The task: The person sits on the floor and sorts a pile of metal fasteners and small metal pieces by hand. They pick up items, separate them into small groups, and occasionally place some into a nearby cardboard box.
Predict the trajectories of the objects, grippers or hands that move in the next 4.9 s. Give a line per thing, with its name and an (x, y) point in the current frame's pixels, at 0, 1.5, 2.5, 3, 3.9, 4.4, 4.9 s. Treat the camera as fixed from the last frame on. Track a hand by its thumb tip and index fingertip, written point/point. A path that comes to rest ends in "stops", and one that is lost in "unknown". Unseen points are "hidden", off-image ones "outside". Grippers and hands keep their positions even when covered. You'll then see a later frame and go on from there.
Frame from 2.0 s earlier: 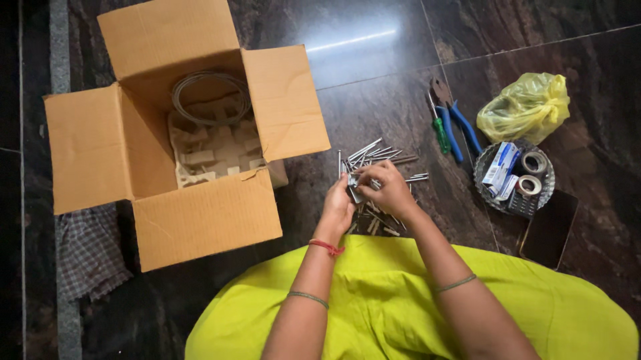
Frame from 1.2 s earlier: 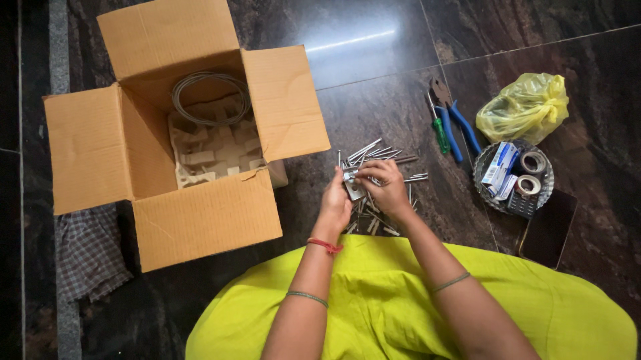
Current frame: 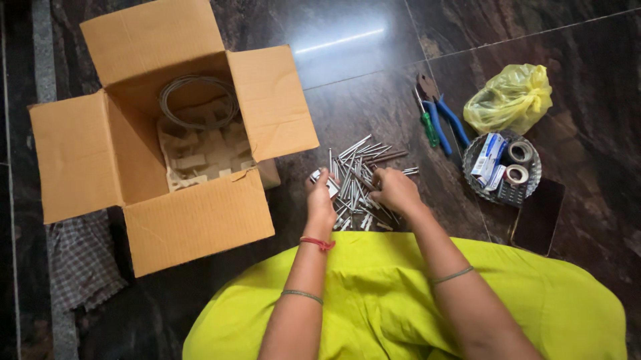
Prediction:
stack of small metal hinge plates: (325, 182) (331, 188) (342, 187) (337, 184) (324, 187) stops
left hand: (325, 171)/(323, 173) (334, 181)/(334, 176) (333, 171)/(339, 172) (339, 175)/(338, 174) (320, 171)/(320, 174) (312, 172)/(314, 174) (318, 173)/(317, 175)
right hand: (373, 195)/(377, 184) (376, 176)/(372, 170) (390, 187)/(391, 181) (385, 166)/(387, 162) (371, 186)/(371, 180) (343, 234)/(332, 220) (359, 208)/(352, 193)

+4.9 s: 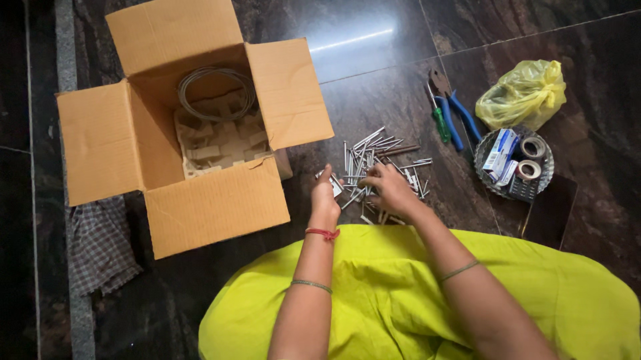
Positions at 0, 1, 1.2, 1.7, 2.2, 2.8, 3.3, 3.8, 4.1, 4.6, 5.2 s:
stack of small metal hinge plates: (333, 184) (335, 189) (336, 190) (336, 192) (338, 192) (337, 189) (336, 188) (335, 182) (339, 186) (349, 190) (355, 183)
left hand: (328, 167)/(327, 169) (332, 169)/(334, 173) (332, 170)/(334, 174) (333, 172)/(333, 175) (336, 172)/(337, 175) (334, 169)/(334, 173) (331, 167)/(332, 170) (324, 163)/(329, 167) (334, 164)/(337, 171) (350, 169)/(352, 174) (349, 165)/(355, 166)
right hand: (369, 201)/(363, 186) (381, 202)/(390, 184) (374, 215)/(382, 186) (378, 200)/(380, 185) (389, 178)/(389, 175) (386, 175)/(383, 172) (368, 190)/(365, 184) (365, 195)/(356, 188) (374, 177)/(370, 170) (374, 177)/(372, 170) (379, 167)/(381, 161)

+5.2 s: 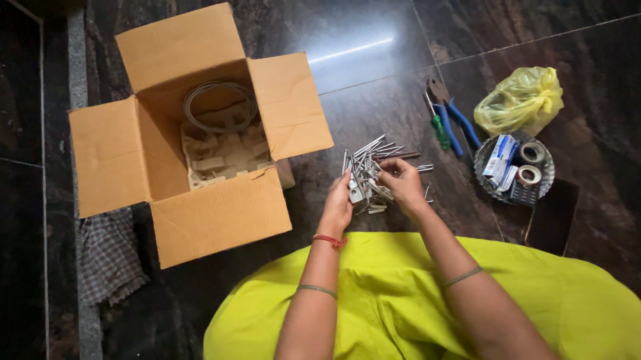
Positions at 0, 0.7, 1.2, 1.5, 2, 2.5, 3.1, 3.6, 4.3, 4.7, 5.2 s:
stack of small metal hinge plates: (355, 190) (354, 180) (355, 179) (359, 181) (357, 181) (340, 183) (343, 185) (346, 186) stops
left hand: (348, 172)/(355, 173) (344, 170)/(354, 169) (345, 167)/(354, 167) (348, 167)/(357, 167) (350, 169)/(358, 166) (328, 170)/(333, 171) (334, 169)/(342, 170) (336, 169)/(344, 171) (340, 170)/(349, 172) stops
right hand: (378, 174)/(380, 168) (364, 180)/(369, 179) (364, 177)/(370, 178) (370, 167)/(368, 165) (398, 157)/(391, 153) (382, 183)/(382, 170) (383, 184)/(387, 176) (395, 173)/(399, 167) (402, 175)/(404, 169) (384, 187)/(388, 174) (383, 184)/(383, 179)

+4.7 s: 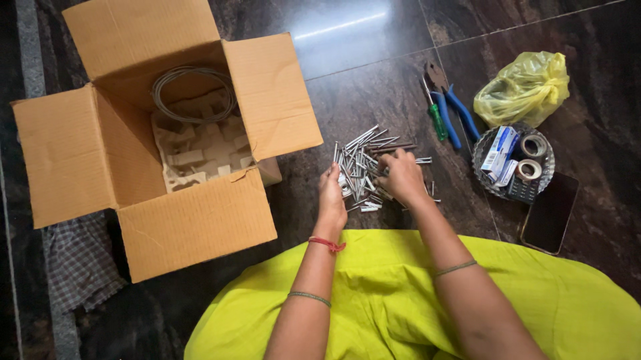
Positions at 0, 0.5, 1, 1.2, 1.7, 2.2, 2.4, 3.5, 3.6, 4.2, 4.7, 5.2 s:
stack of small metal hinge plates: (344, 184) (342, 184) (343, 183) (343, 184) (344, 186) (345, 183) (345, 183) (345, 183) (345, 183) (325, 181) (321, 184) (318, 180)
long thick metal bolt: hidden hidden (414, 148) (390, 158) (373, 170) (374, 166) (374, 166) (374, 166) (374, 166) (374, 166) (372, 179) (384, 179)
left hand: (334, 164)/(343, 167) (333, 164)/(342, 166) (334, 165)/(342, 167) (333, 165)/(342, 166) (335, 165)/(343, 170) (335, 165)/(344, 167) (335, 165)/(344, 166) (335, 164)/(343, 167) (336, 164)/(343, 166) (311, 165)/(318, 166) (304, 170)/(308, 170) (297, 168)/(309, 168)
right hand: (378, 182)/(382, 169) (377, 180)/(377, 174) (421, 129)/(417, 132) (403, 141)/(402, 147) (386, 154)/(385, 155) (385, 163)/(389, 159) (411, 147)/(414, 142) (415, 166)/(431, 160) (415, 170)/(436, 156) (411, 171)/(420, 162) (392, 177)/(373, 168) (391, 166)/(380, 160)

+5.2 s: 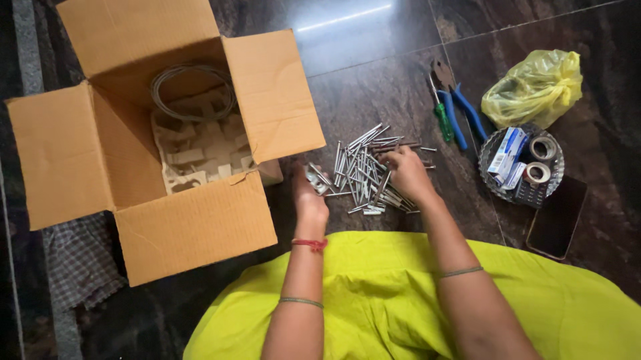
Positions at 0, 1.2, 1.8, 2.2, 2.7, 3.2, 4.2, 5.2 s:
stack of small metal hinge plates: (317, 179) (306, 183) (327, 185) (346, 187) (346, 181) (355, 164) (417, 95) (411, 100)
left hand: (297, 167)/(309, 167) (284, 169)/(295, 169) (309, 169)/(322, 170) (335, 165)/(350, 166) (334, 159)/(346, 164) (339, 143)/(352, 149) (407, 139)/(384, 119) (398, 142)/(373, 123)
right hand: (392, 167)/(381, 160) (391, 187)/(394, 180) (421, 200)/(438, 179) (420, 191)/(432, 169) (440, 161)/(440, 151) (406, 153)/(411, 144) (410, 103)/(425, 85) (400, 120)/(417, 106)

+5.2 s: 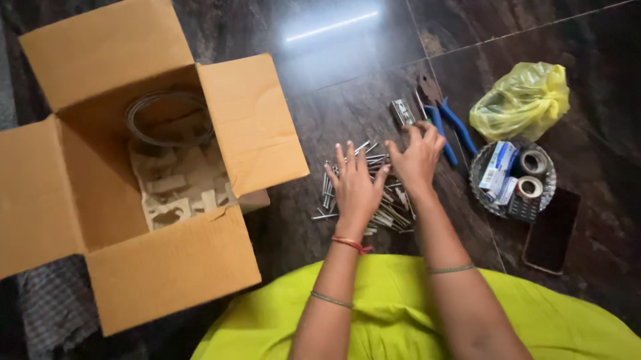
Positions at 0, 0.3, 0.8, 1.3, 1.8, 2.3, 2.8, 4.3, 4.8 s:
left hand: (387, 168)/(361, 149) (374, 190)/(346, 168) (390, 229)/(365, 209) (399, 227)/(378, 206) (303, 263)/(289, 251) (340, 245)/(333, 238) (348, 245)/(334, 227) (353, 228)/(343, 199) (355, 206)/(335, 183)
right hand: (389, 145)/(405, 130) (387, 181)/(399, 166) (387, 216)/(395, 205) (385, 213)/(389, 204) (372, 229)/(377, 222) (397, 223)/(406, 218) (396, 224)/(401, 210) (391, 203)/(390, 189) (376, 195)/(385, 173)

